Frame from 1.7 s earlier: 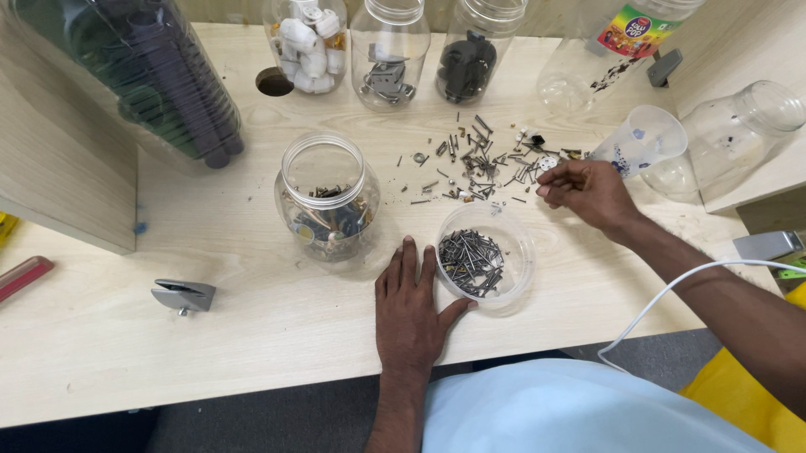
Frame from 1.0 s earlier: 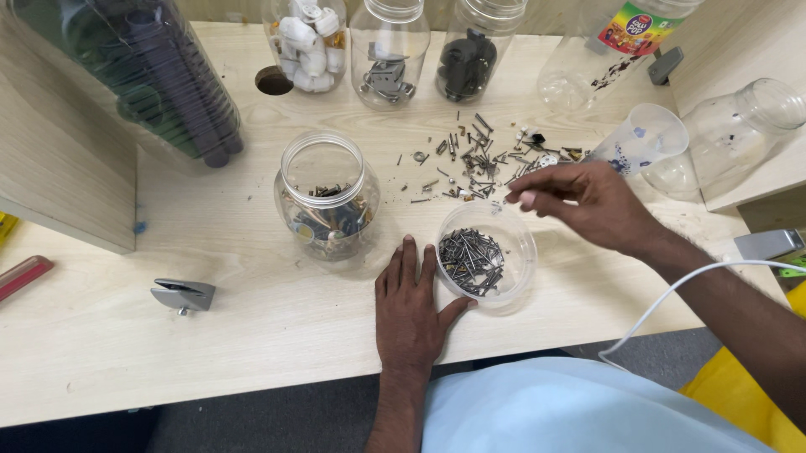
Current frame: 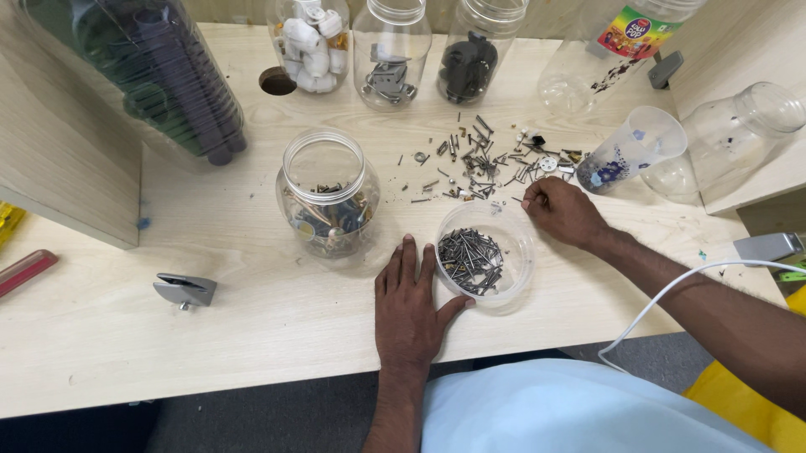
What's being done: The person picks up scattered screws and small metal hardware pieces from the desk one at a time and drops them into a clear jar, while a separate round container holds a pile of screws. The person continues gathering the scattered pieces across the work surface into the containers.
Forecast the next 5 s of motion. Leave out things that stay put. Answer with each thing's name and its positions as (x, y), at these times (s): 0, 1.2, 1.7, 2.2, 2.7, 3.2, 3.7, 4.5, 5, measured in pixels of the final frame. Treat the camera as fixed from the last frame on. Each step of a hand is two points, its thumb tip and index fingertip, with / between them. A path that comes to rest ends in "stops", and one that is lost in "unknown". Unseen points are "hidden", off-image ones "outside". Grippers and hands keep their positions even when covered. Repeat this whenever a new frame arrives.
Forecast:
thin metal nail: hidden hidden hidden (531, 218) (528, 214) (532, 214) (507, 206) hidden hidden
thin metal nail: hidden hidden hidden hidden (524, 206) (524, 206) (524, 208) (525, 210) (502, 207)
left hand: (476, 305)/(428, 248) (467, 309)/(407, 255) (441, 301)/(383, 261) (449, 298)/(384, 258) (443, 286)/(372, 259) (428, 281)/(376, 258) stops
right hand: (525, 206)/(532, 206) (519, 196)/(519, 176) (523, 206)/(513, 197) (545, 228)/(541, 213) (524, 224)/(543, 218) (535, 217)/(545, 217) (516, 214)/(515, 206) (526, 215)/(539, 209) (512, 212)/(509, 203)

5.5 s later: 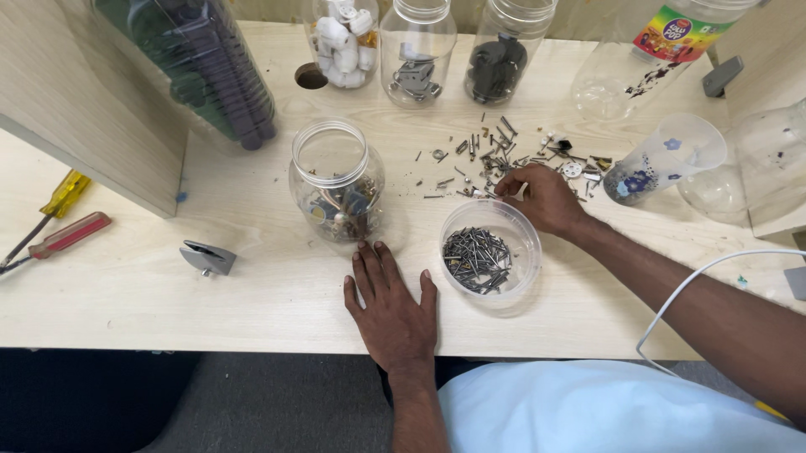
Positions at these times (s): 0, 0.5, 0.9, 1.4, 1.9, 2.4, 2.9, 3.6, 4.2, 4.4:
short steel screw: hidden hidden hidden hidden (499, 198) (499, 199) (521, 179) (482, 207) hidden hidden
left hand: (422, 273)/(377, 246) (422, 272)/(377, 246) (422, 273)/(377, 246) (421, 275)/(377, 247) (420, 272)/(378, 243) (428, 227)/(414, 223) (442, 212)/(447, 213) (440, 213)/(444, 220) (431, 198)/(419, 183) (423, 208)/(416, 178)
right hand: (497, 205)/(500, 197) (509, 201)/(517, 199) (526, 173)/(526, 166) (525, 183)/(516, 175) (500, 209)/(507, 202) (500, 204)/(510, 202) (523, 184)/(527, 179) (488, 215)/(483, 206) (471, 297)/(483, 190) (474, 296)/(477, 191)

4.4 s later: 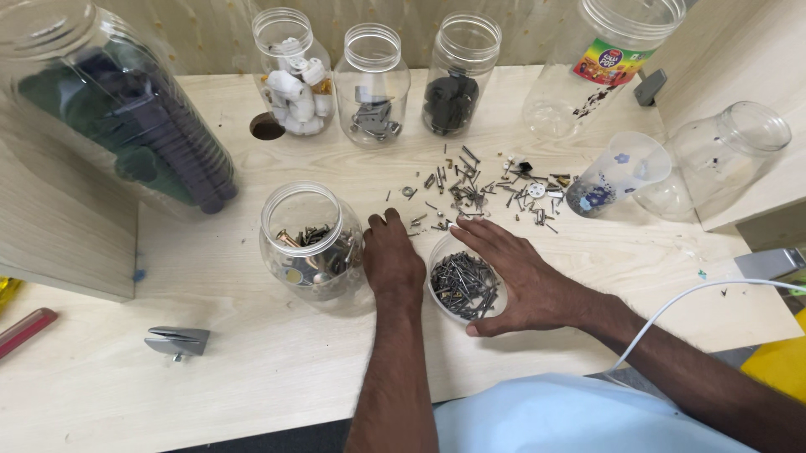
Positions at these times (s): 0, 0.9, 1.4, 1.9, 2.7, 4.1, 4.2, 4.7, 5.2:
slender steel screw: (413, 234) (430, 239) (441, 243) hidden hidden hidden hidden hidden hidden
left hand: (403, 248)/(391, 219) (401, 246)/(391, 231) (451, 250)/(442, 239) (466, 261)/(456, 248) (524, 328)/(455, 225) (523, 322)/(451, 233) stops
right hand: (471, 337)/(457, 230) (484, 333)/(456, 234) (481, 334)/(452, 235) (475, 330)/(464, 214) (482, 224)/(484, 209) (473, 218)/(483, 217) (475, 216)/(484, 217) (475, 221)/(480, 214) (473, 213)/(479, 208)

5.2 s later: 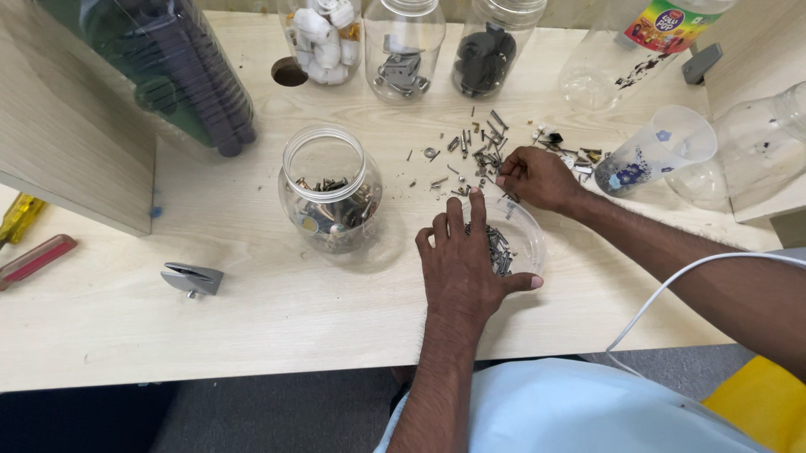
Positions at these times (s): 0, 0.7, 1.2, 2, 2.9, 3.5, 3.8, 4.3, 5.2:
round clear plastic container of screws: (495, 245) (493, 249) (493, 250) (490, 254) (440, 257) (410, 257) (395, 261) (385, 263) (388, 273)
left hand: (542, 291)/(476, 196) (542, 294)/(470, 201) (544, 295)/(465, 203) (543, 294)/(460, 203) (491, 281)/(404, 218) (456, 285)/(373, 218) (442, 287)/(361, 219) (436, 290)/(354, 220) (439, 298)/(353, 228)
right hand: (499, 181)/(506, 177) (499, 201)/(499, 192) (501, 200)/(505, 192) (513, 195)/(508, 183) (497, 183)/(493, 177) (457, 223)/(448, 202) (444, 205)/(438, 181) (420, 200)/(419, 173) (507, 330)/(509, 282)

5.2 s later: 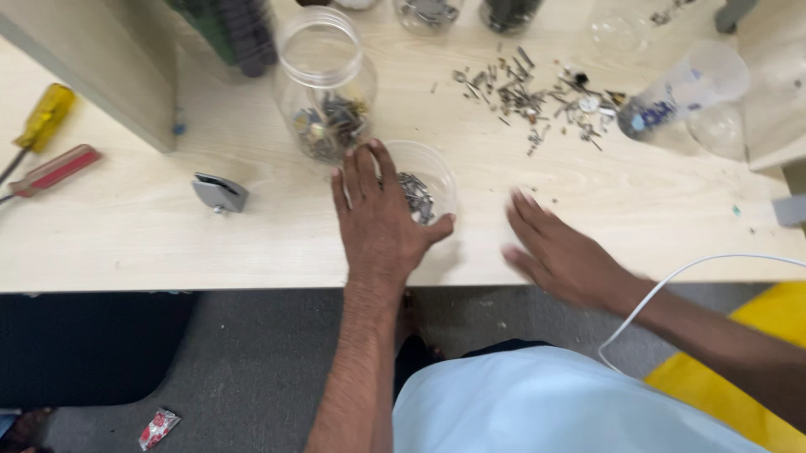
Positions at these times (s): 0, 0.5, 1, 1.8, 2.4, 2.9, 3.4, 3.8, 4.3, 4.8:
round clear plastic container of screws: (409, 189) (423, 200) (439, 202) (472, 212) (460, 199) (433, 184) (424, 179) (443, 185) (552, 198) (566, 188)
left hand: (456, 220)/(373, 144) (462, 230)/(384, 155) (483, 233)/(407, 154) (511, 242)/(438, 161) (501, 233)/(430, 149) (478, 220)/(400, 140) (468, 210)/(386, 135) (482, 216)/(402, 142) (585, 245)/(522, 156) (592, 239)/(537, 149)
right hand: (518, 256)/(522, 213) (540, 242)/(543, 216) (550, 204)/(550, 192) (506, 133)/(504, 120) (398, 14)/outside (445, 103)/(441, 85) (570, 263)/(589, 220) (699, 298)/(730, 288) (628, 207)/(650, 171) (748, 311)/(770, 320)

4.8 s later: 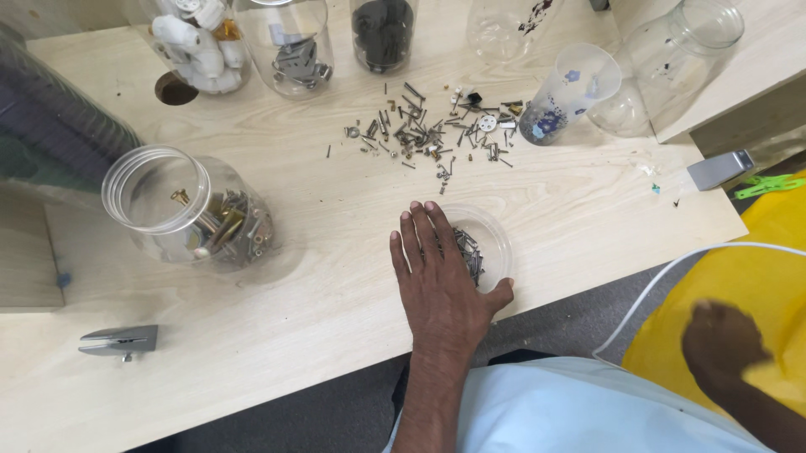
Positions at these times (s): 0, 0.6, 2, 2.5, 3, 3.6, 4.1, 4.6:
round clear plastic container of screws: (463, 249) (464, 243) (516, 214) (513, 208) (515, 215) stops
clear jar of mixed metal hardware: (191, 209) (191, 209) (191, 209) (191, 209) (181, 213) (400, 202) stops
small silver hardware piece: hidden hidden (504, 153) (513, 151) (521, 123) (443, 123) hidden hidden
left hand: (509, 285)/(429, 209) (526, 276)/(433, 204) (573, 244)/(475, 176) (574, 230)/(473, 164) (253, 194)/(193, 184) (465, 213)/(377, 158) (458, 200)/(351, 170) (457, 198)/(356, 174)
right hand: (688, 288)/(709, 291) (508, 174)/(518, 166) (502, 164)/(502, 153) (513, 153)/(515, 151) (526, 133)/(526, 121) (451, 134)/(450, 108) (492, 141)/(488, 123) (496, 161)/(500, 150)

